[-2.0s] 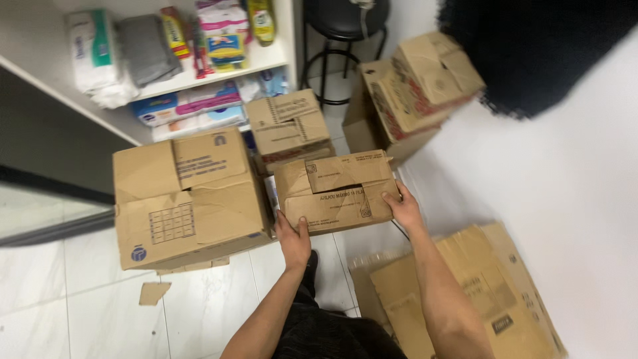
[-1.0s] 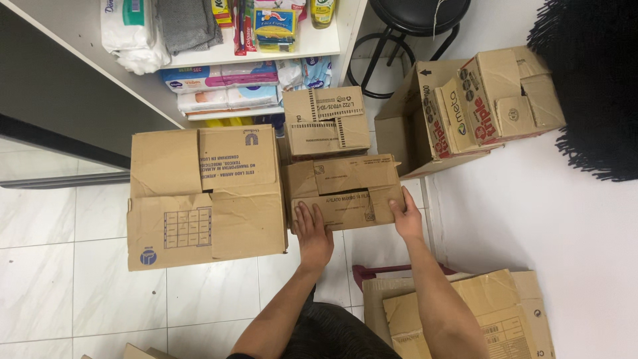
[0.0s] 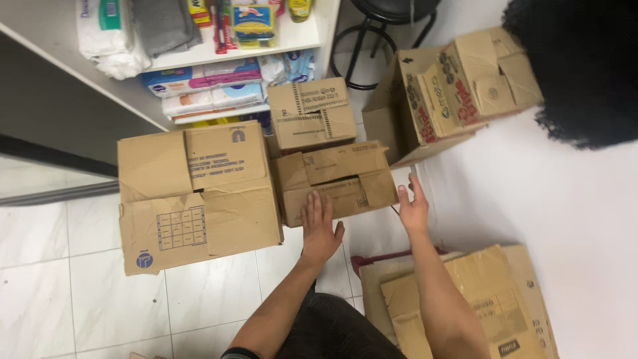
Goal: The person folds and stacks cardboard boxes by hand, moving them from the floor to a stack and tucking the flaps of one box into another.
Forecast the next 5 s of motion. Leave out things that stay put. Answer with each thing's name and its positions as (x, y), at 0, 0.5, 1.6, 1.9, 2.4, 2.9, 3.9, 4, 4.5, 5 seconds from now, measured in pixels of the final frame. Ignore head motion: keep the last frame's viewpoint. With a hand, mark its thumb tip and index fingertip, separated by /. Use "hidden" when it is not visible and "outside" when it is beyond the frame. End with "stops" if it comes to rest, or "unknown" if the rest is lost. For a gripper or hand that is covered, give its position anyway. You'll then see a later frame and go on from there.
small tan box with clear tape: (469, 304) (454, 320) (493, 354) outside outside outside (485, 357) (476, 351) (478, 353) outside
left hand: (339, 223)/(329, 196) (409, 307)/(414, 280) (418, 329)/(422, 303) outside outside outside outside outside outside outside
right hand: (402, 185)/(411, 175) (457, 356)/(470, 358) outside outside outside outside outside outside outside outside

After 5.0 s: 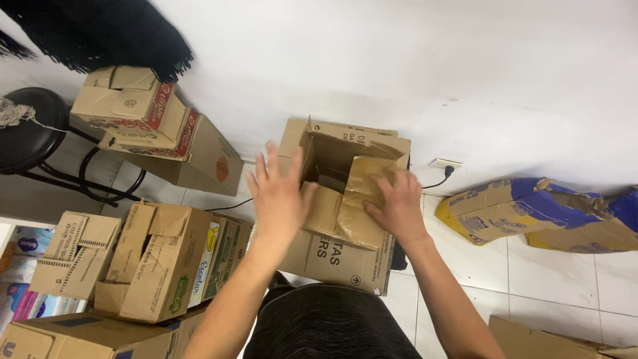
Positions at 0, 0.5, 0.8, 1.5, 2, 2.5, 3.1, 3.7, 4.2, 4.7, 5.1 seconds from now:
small tan box with clear tape: (351, 194) (346, 188) (347, 187) (351, 188) (352, 190) (350, 199) (354, 188) (342, 183) (344, 185) (339, 183) (335, 186)
left hand: (312, 187)/(298, 152) (289, 186)/(300, 164) (284, 202)/(303, 172) (336, 180)/(332, 170) (334, 199)/(330, 172) (302, 158)/(302, 160) (304, 236)/(301, 206) (316, 200)/(317, 178) (319, 202)/(334, 152) (323, 191)/(327, 151) (297, 183)/(299, 155)
right hand: (365, 204)/(371, 176) (349, 201)/(346, 180) (329, 230)/(330, 186) (338, 225)/(345, 202) (331, 207)/(346, 175) (412, 176)/(399, 173) (370, 240)/(376, 223) (400, 210)/(402, 189) (371, 220)/(383, 192) (353, 201)/(350, 199) (359, 173)/(352, 142)

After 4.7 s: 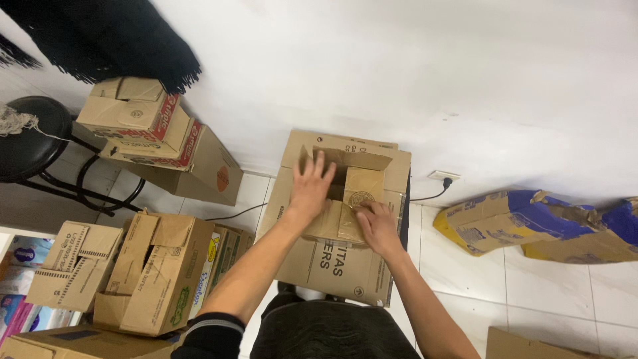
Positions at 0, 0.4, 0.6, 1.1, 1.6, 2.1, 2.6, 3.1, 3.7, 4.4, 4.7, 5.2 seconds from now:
small tan box with clear tape: (344, 194) (340, 197) (334, 201) (331, 202) (345, 203) (344, 201) (350, 200) (302, 198) (101, 256) (76, 250) (88, 256) (84, 256)
left hand: (328, 203)/(333, 164) (303, 194)/(306, 166) (294, 189)/(295, 165) (291, 217)/(304, 193) (334, 202)/(325, 191) (333, 183)/(337, 177) (331, 202)/(314, 197) (273, 217)/(260, 215) (79, 307)/(69, 310) (59, 295)/(47, 302) (83, 295)/(70, 305) (78, 298)/(63, 313)
right hand: (358, 212)/(353, 210) (362, 185)/(357, 155) (354, 197)/(350, 186) (327, 242)/(329, 211) (334, 248)/(346, 231) (320, 229)/(330, 197) (377, 196)/(390, 199) (342, 187)/(343, 182) (145, 212)/(149, 203) (121, 206)/(122, 199) (121, 219)/(123, 210) (121, 217)/(128, 206)

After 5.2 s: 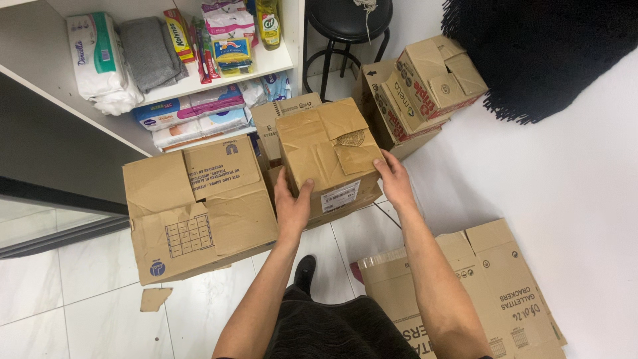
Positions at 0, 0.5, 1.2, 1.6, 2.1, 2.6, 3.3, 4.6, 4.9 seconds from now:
small tan box with clear tape: (331, 153) (326, 128) (291, 92) (289, 95) (290, 101) stops
large box with blue Unilever print: (200, 209) (200, 209) (200, 209) (200, 209) (200, 209) (204, 205) (225, 240) (491, 338) (385, 272)
left hand: (308, 178)/(283, 167) (306, 160)/(278, 141) (272, 118)/(251, 104) (270, 112)/(247, 102) (191, 198)/(171, 179) (141, 233)/(127, 225) (136, 291)/(128, 254) (453, 314)/(450, 275) (306, 280)/(294, 244)
right hand: (374, 157)/(377, 150) (374, 139)/(378, 125) (326, 102)/(331, 89) (330, 99)/(339, 86) (323, 156)/(323, 146) (260, 197)/(274, 186) (294, 255)/(303, 232) outside (465, 334)/(459, 291)

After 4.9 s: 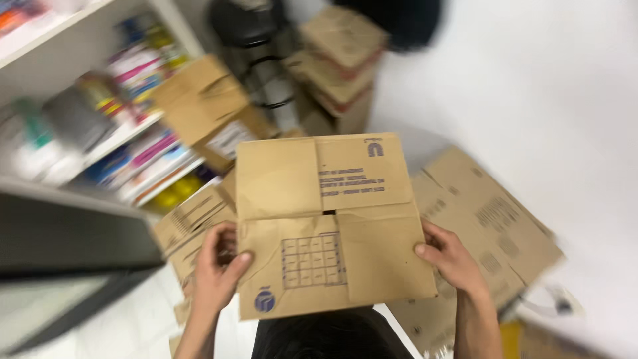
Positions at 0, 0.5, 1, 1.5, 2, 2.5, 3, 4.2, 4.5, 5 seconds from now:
large box with blue Unilever print: (331, 222) (115, 243) (99, 241) (81, 239) (65, 240) (320, 235) stops
Galletitas Crackers cardboard box: (478, 234) (478, 234) (478, 234) (478, 234) (478, 234) (478, 234) (445, 248) (554, 261) (592, 278) (566, 268)
left hand: (253, 251)/(236, 226) (124, 289)/(110, 283) (127, 281)/(116, 281) (122, 276)/(106, 276) (111, 273)/(95, 275) (136, 253)/(117, 243) (367, 238)/(360, 220) (400, 265)/(396, 263) (444, 273)/(442, 243) (506, 248)/(480, 224)
right hand: (407, 245)/(403, 214) (227, 217)/(234, 199) (217, 213)/(224, 194) (214, 225)/(218, 200) (213, 221)/(223, 195) (302, 209)/(303, 195) (451, 323)/(468, 326) outside outside outside

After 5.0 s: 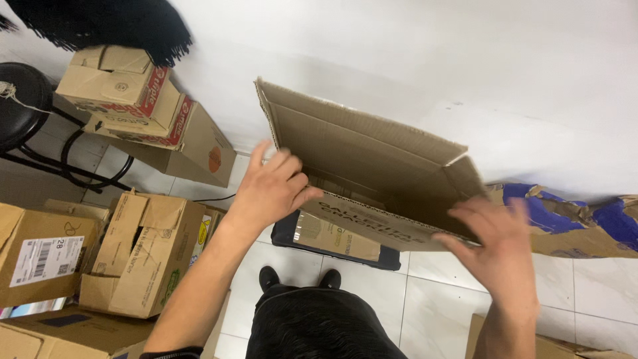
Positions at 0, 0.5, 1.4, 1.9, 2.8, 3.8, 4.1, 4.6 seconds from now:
Galletitas Crackers cardboard box: (374, 175) (383, 178) (368, 176) (359, 177) (374, 168) (364, 168) (354, 170) (341, 170)
left hand: (325, 191)/(296, 187) (336, 170)/(330, 140) (350, 186)/(352, 132) (260, 151)/(266, 116) (288, 169)/(279, 152) (299, 181)/(323, 119) (280, 161)/(293, 85) (259, 139)/(261, 99)
right hand: (432, 241)/(449, 215) (487, 209)/(525, 189) (437, 187)/(464, 126) (399, 197)/(407, 173) (337, 220)/(348, 206) (436, 214)/(497, 169) (455, 196)/(469, 174) (420, 204)/(414, 178)

